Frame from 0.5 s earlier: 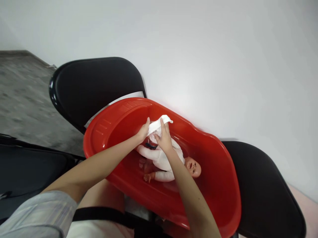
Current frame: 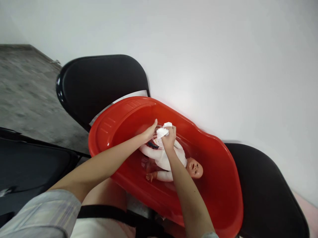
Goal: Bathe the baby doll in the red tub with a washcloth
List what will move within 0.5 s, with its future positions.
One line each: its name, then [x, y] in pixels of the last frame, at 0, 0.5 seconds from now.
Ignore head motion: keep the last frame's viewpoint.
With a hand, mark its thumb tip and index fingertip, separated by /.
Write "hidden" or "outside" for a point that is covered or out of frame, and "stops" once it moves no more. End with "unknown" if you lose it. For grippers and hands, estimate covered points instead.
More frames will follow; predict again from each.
left hand: [157, 118]/[163, 127] [161, 120]/[170, 128]

